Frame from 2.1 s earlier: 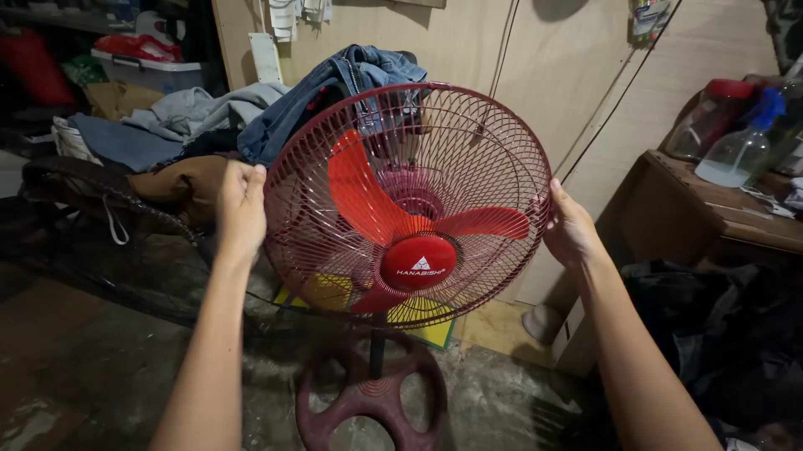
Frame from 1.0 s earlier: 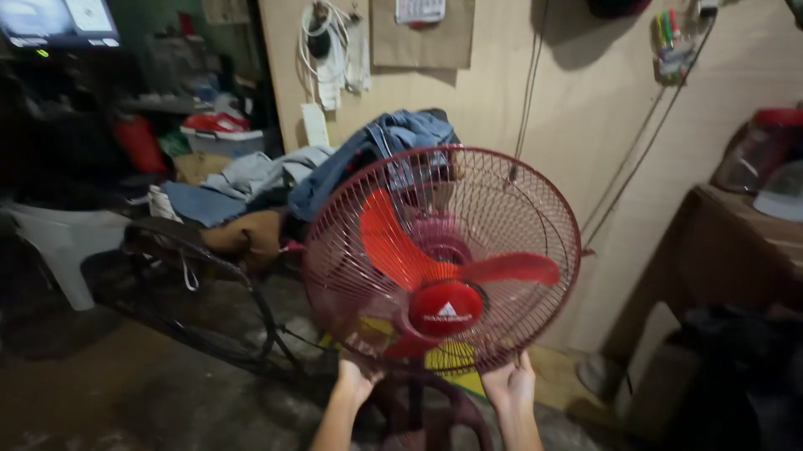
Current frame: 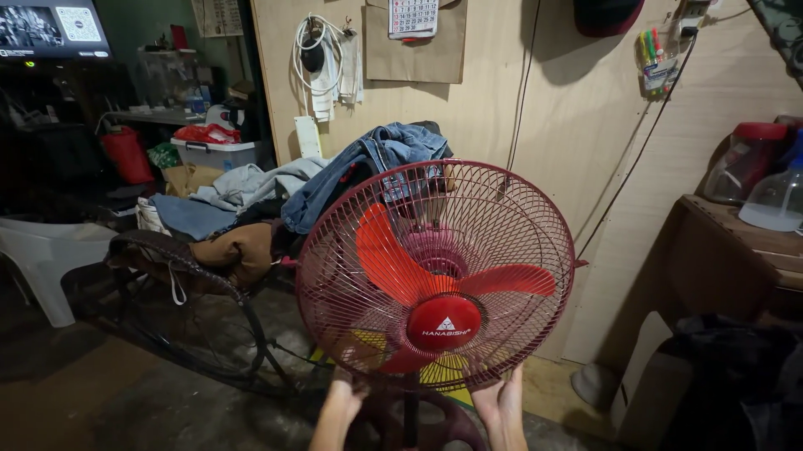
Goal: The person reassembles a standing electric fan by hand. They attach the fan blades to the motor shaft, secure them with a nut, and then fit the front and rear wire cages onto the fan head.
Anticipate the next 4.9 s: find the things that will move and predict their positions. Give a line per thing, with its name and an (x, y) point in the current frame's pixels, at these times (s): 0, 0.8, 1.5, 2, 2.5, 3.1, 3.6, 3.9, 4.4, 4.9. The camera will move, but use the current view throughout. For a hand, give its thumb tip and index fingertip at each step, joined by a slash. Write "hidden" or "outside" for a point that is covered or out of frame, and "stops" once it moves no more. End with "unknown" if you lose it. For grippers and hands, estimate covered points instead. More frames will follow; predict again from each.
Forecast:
maroon front wire fan cage with red logo badge: (439, 286) (448, 286) (449, 294) outside outside outside outside stops
red three-blade fan propeller: (437, 289) (437, 289) (437, 289) (437, 289) (437, 289) (437, 289) (437, 289) (437, 289) (450, 308) (456, 316)
small black blade cap: hidden hidden hidden (443, 334) (443, 334) (443, 334) (443, 334) (443, 334) (454, 325) (459, 327)
left hand: (352, 355)/(359, 357) (288, 271)/(302, 276) (269, 264)/(282, 275) outside outside outside (342, 440)/(335, 427) (402, 407)/(379, 367) (449, 358)/(433, 340) (434, 363)/(427, 340)
right hand: (521, 355)/(486, 343) (484, 382)/(458, 380) (482, 369)/(448, 363) outside outside outside (448, 359)/(460, 346) (438, 336)/(463, 340) (435, 331)/(449, 352) (448, 323)/(459, 349)

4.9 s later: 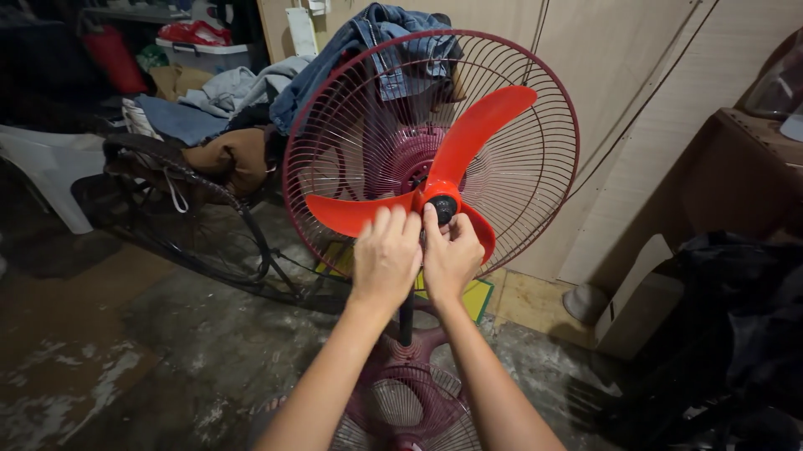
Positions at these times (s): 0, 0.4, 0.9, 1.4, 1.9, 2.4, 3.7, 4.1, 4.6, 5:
left hand: (413, 249)/(406, 226) (393, 260)/(381, 213) (411, 263)/(391, 224) (404, 264)/(390, 221) (396, 260)/(390, 220) (399, 264)/(390, 221) stops
right hand: (429, 205)/(440, 234) (420, 211)/(442, 228) (421, 210)/(435, 224) (420, 211)/(445, 213) (433, 200)/(436, 225) (426, 218)/(450, 216) (424, 230)/(460, 207) (426, 215)/(452, 230) (425, 228)/(454, 231) (431, 216)/(455, 223)

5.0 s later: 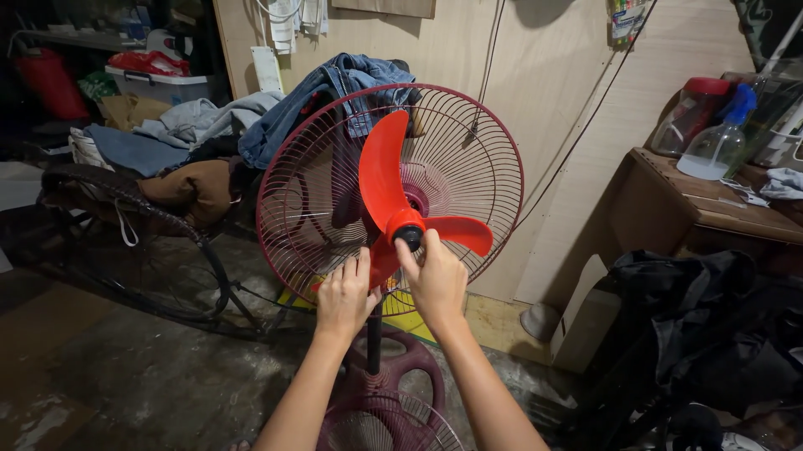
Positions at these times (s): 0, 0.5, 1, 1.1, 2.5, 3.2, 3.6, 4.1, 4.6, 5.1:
right hand: (400, 244)/(423, 250) (398, 254)/(414, 231) (401, 249)/(416, 239) (399, 244)/(425, 249) (421, 233)/(411, 255) (396, 253)/(411, 234) (405, 241)/(424, 251) (403, 240)/(424, 251) (429, 232)/(406, 264) (402, 240)/(416, 252)

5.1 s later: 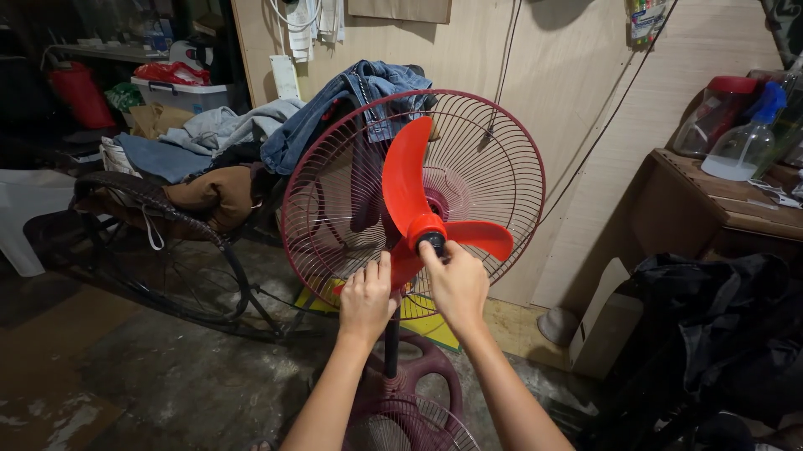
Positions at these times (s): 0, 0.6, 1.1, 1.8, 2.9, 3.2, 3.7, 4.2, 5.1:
red three-blade fan propeller: (428, 233) (427, 235) (426, 238) (424, 237) outside outside stops
small black blade cap: (430, 244) (431, 247) (454, 257) (453, 287) hidden hidden outside outside hidden
left hand: (393, 289)/(383, 249) (392, 291)/(383, 250) (397, 292)/(384, 250) (422, 243)/(411, 227) (339, 306)/(322, 301) (369, 450)/(359, 435) outside outside (328, 282)/(315, 282)
right hand: (423, 243)/(436, 255) (450, 244)/(420, 268) (465, 240)/(460, 267) (447, 248)/(444, 250) outside outside outside (461, 395)/(465, 395) (428, 237)/(437, 243)

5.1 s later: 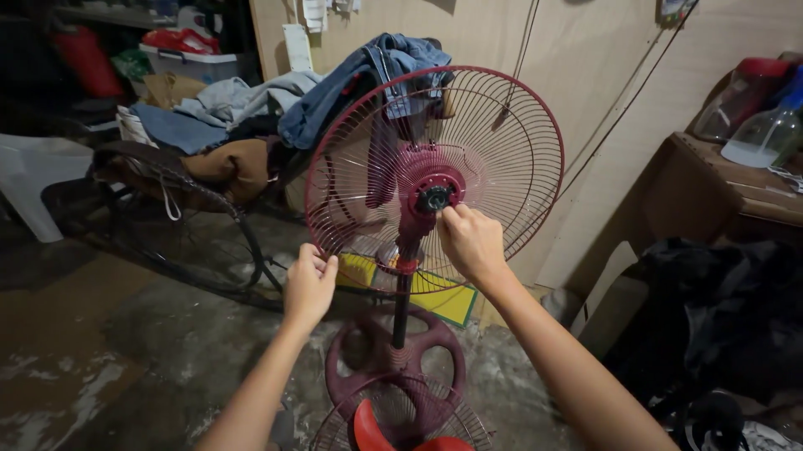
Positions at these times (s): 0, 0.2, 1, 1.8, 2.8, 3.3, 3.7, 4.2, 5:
left hand: (335, 256)/(321, 256) (332, 255)/(320, 258) (331, 254)/(321, 259) (327, 248)/(321, 251) (333, 201)/(334, 198) (338, 200)/(340, 202) stops
right hand: (440, 214)/(449, 221) (434, 213)/(454, 228) (419, 205)/(450, 200) (423, 194)/(459, 197) (414, 198)/(453, 196) (420, 208)/(446, 180) (442, 184)/(441, 207) (429, 197)/(463, 192) (434, 189)/(442, 207)

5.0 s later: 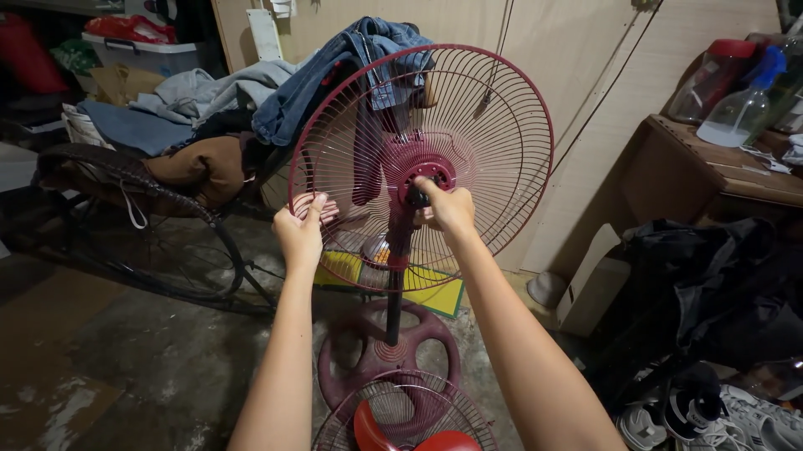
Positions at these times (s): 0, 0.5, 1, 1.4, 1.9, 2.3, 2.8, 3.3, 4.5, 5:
right hand: (418, 181)/(427, 199) (422, 175)/(443, 190) (425, 177)/(439, 185) (415, 200)/(441, 176) (429, 176)/(423, 198) (415, 185)/(446, 180) (412, 190)/(442, 180) (422, 175)/(421, 193) (410, 210)/(433, 172) (419, 179)/(425, 190)

